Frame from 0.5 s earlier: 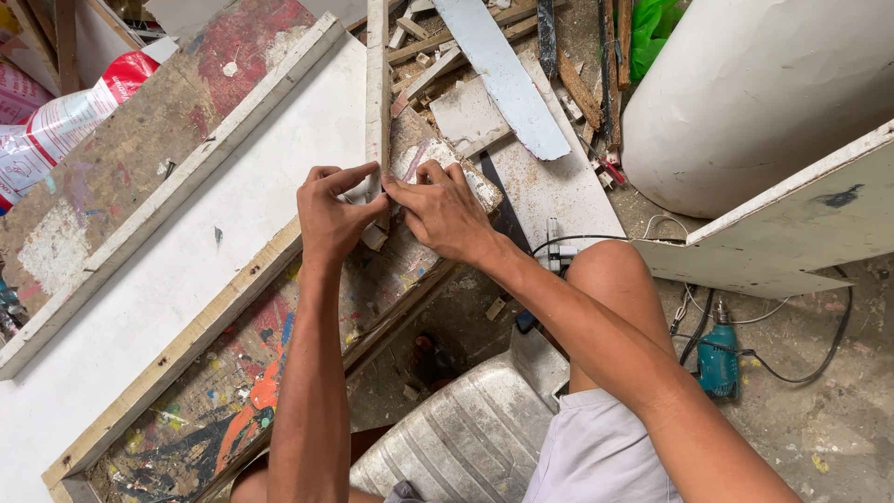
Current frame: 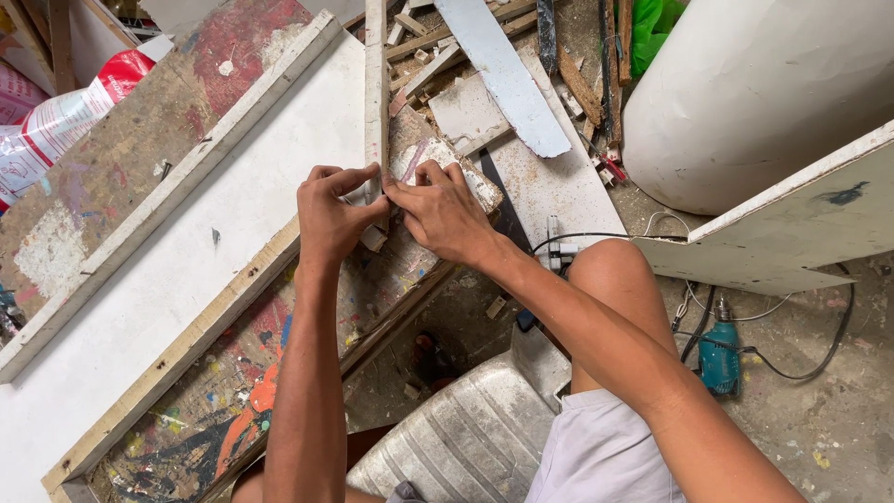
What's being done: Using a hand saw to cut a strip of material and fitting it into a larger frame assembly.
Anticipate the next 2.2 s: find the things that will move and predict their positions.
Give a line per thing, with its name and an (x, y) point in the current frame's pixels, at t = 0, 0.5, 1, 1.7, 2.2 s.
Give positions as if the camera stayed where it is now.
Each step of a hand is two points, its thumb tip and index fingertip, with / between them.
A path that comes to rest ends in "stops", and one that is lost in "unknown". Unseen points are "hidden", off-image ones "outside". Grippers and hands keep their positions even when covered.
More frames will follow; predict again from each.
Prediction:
left hand: (386, 198)/(374, 168) (387, 211)/(381, 176) (393, 198)/(366, 156) (385, 199)/(376, 160) (378, 180)/(375, 169)
right hand: (409, 207)/(384, 190) (504, 134)/(491, 126) (511, 146)/(493, 139) stops

